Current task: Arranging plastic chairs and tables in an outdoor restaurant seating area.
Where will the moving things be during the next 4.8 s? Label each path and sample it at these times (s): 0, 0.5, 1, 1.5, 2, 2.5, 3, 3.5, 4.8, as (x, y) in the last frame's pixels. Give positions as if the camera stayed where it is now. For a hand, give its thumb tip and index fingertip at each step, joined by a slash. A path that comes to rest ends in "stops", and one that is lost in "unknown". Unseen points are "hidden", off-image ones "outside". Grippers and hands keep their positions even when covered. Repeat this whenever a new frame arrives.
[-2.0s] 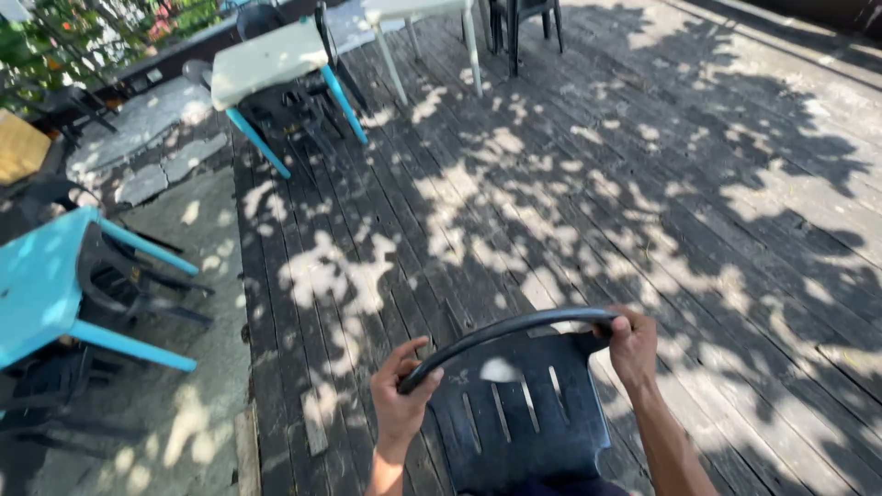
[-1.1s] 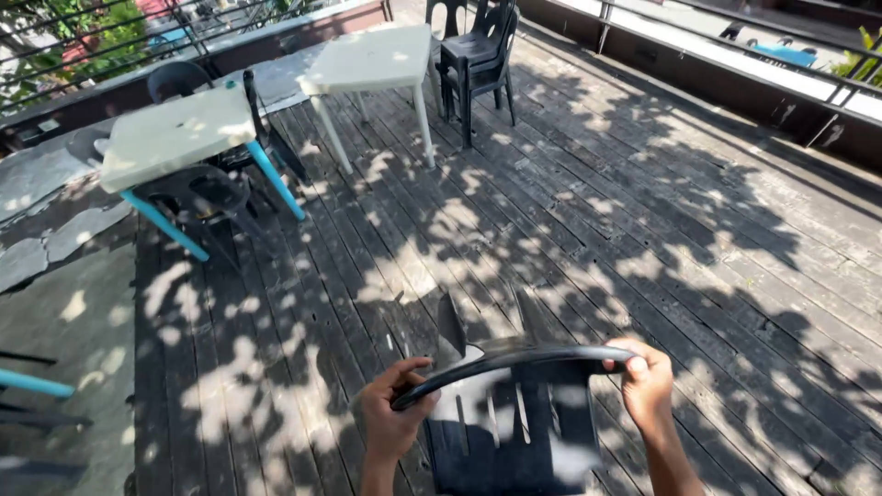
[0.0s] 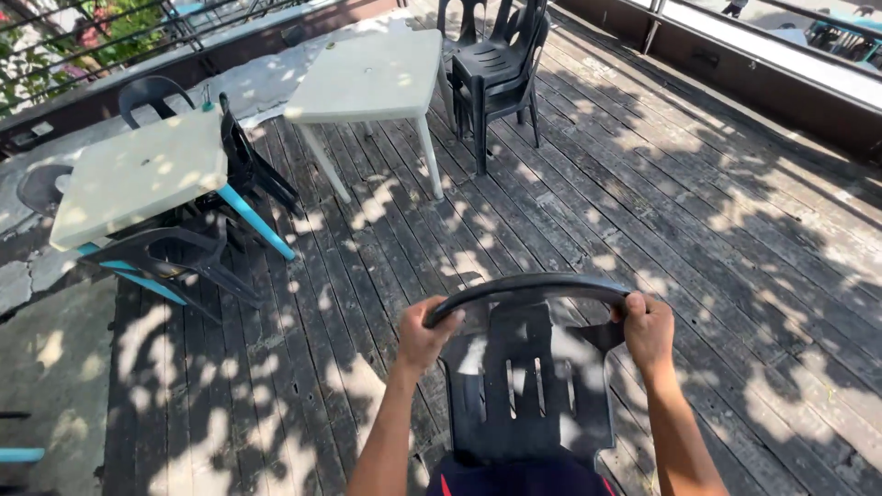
black plastic chair: (528, 372) (525, 208) (494, 73) (517, 1) outside outside (525, 70) (548, 80) (528, 4)
left hand: (462, 316)/(458, 310) (481, 215)/(481, 217) (475, 132)/(476, 127) (494, 90)/(493, 82) (506, 64)/(506, 52) (522, 60)/(525, 38) (517, 32)/(520, 34) (506, 88)/(505, 94) (461, 106)/(458, 109)
right hand: (632, 295)/(618, 316) (621, 201)/(613, 231) (592, 126)/(589, 157) (598, 81)/(587, 112) (593, 77)/(587, 102) (573, 104)/(579, 101) (580, 121)/(586, 120) (584, 135)/(613, 116) (504, 87)/(501, 88)

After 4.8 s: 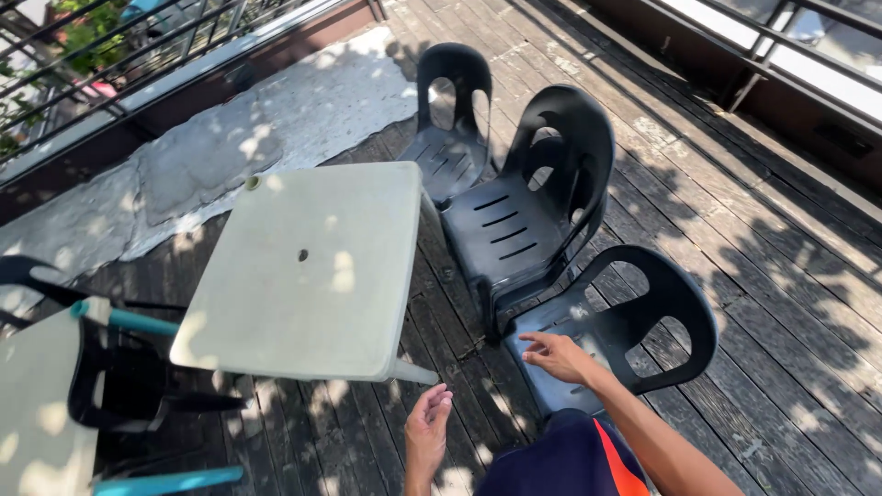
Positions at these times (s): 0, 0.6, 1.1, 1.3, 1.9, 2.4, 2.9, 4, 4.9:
left hand: (447, 400)/(444, 387) (434, 409)/(429, 396) (403, 486)/(388, 477) outside outside outside outside outside unknown
right hand: (524, 356)/(519, 337) (497, 351)/(491, 328) (454, 352)/(440, 341) (439, 402)/(423, 393) outside outside outside outside unknown

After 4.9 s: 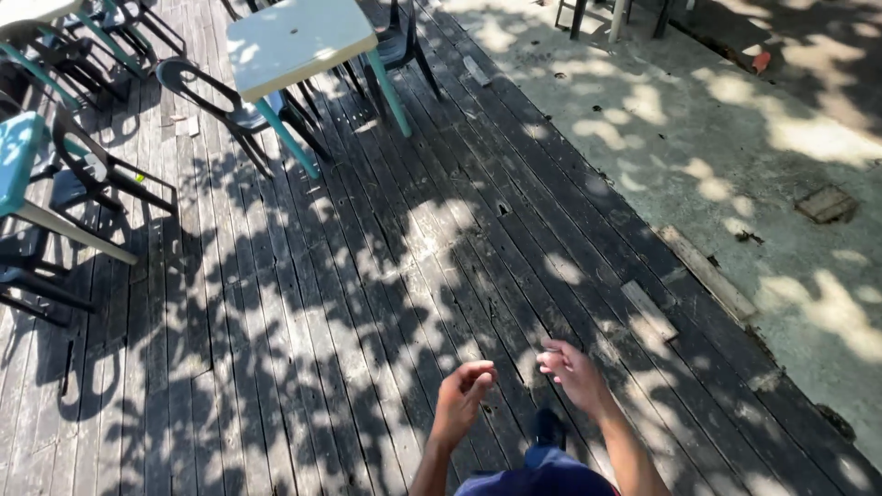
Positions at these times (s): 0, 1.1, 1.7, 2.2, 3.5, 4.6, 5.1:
black plastic chair: (393, 50) (393, 50) (393, 50) (393, 50) (393, 50) (439, 161) (482, 108)
left hand: (487, 381)/(491, 372) (473, 212)/(479, 210) (453, 169)/(458, 167) (413, 136)/(417, 135) (406, 77)/(408, 77) (427, 150)/(429, 146) unknown
right hand: (550, 361)/(545, 349) (515, 217)/(514, 217) (498, 166)/(495, 167) (462, 105)/(459, 107) (447, 79)/(446, 85) unknown

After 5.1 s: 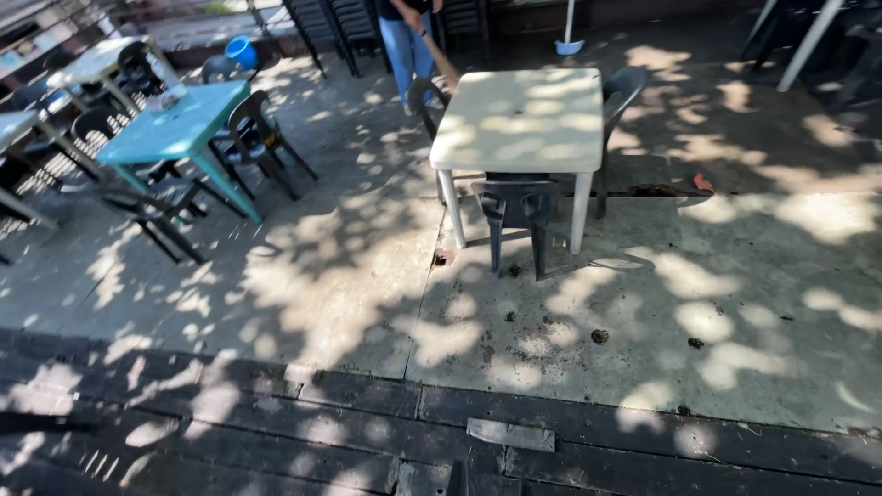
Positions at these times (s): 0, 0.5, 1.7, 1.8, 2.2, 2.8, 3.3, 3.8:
black plastic chair: outside (504, 373) (653, 433) (701, 424) (827, 383) outside outside outside

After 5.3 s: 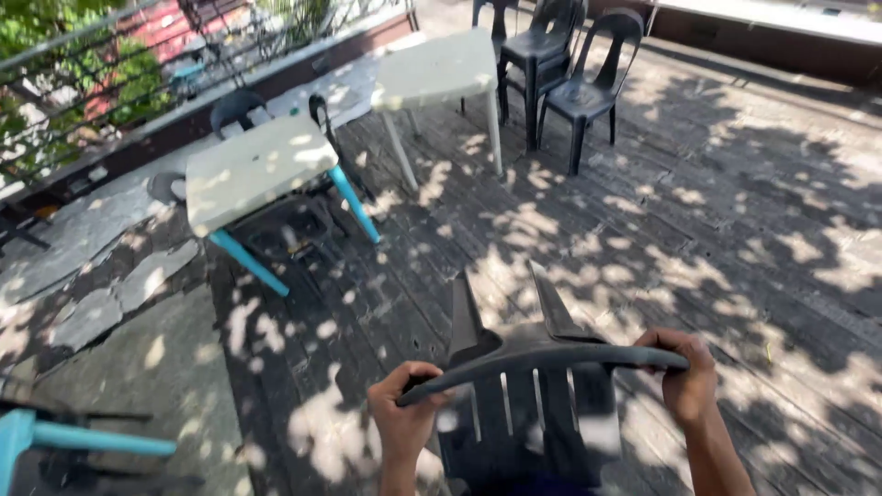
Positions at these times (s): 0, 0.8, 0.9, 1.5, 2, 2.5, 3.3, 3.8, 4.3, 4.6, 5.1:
black plastic chair: (526, 400) (468, 167) (466, 147) (510, 59) (535, 32) outside outside outside outside (613, 14) (617, 19)
left hand: (454, 381)/(439, 372) (439, 190)/(434, 183) (440, 175)/(433, 167) (485, 93)/(477, 87) (520, 51)/(513, 49) (519, 13)/(519, 1) outside outside outside/(612, 3) (623, 14)/(619, 14) (627, 13)/(624, 15)
right hand: (698, 330)/(636, 351) (621, 200)/(588, 226) (614, 184)/(582, 211) (636, 97)/(600, 126) (657, 74)/(625, 104) (648, 38)/(619, 71) (664, 6)/(639, 33) outside/(653, 20) (683, 26)/(661, 46) (677, 44)/(680, 62) (655, 66)/(674, 78)

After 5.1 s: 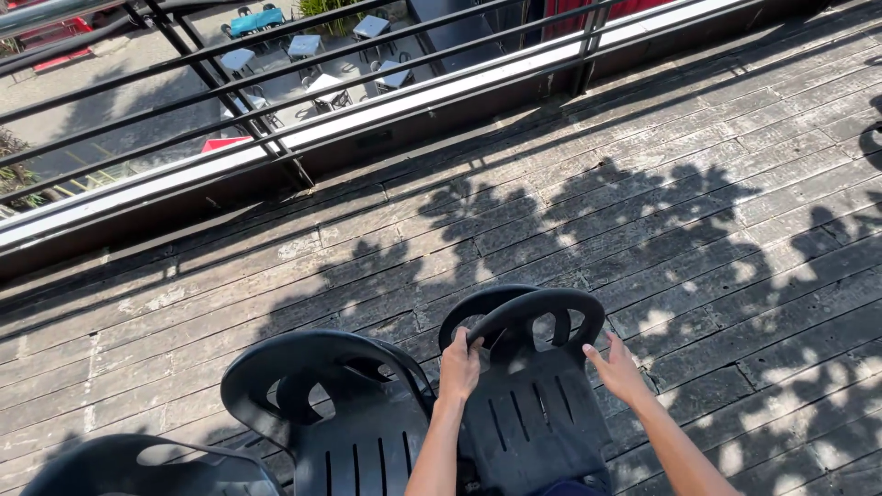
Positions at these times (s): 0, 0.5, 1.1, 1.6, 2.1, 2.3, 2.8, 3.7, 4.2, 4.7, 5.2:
black plastic chair: (531, 393) (553, 420) (535, 404) (544, 393) (560, 395) (560, 395) hidden hidden hidden hidden hidden
left hand: (481, 341)/(473, 342) (493, 387)/(484, 384) (481, 334)/(469, 328) (473, 351)/(461, 338) (568, 429)/(565, 419) (619, 434)/(618, 428) (768, 465)/(768, 460) (849, 354)/(847, 356) outside outside outside
right hand: (585, 349)/(605, 330) (605, 353)/(624, 345) (589, 322)/(604, 299) (600, 428)/(612, 401) (640, 407)/(651, 386) (690, 416)/(698, 400) outside outside outside outside outside

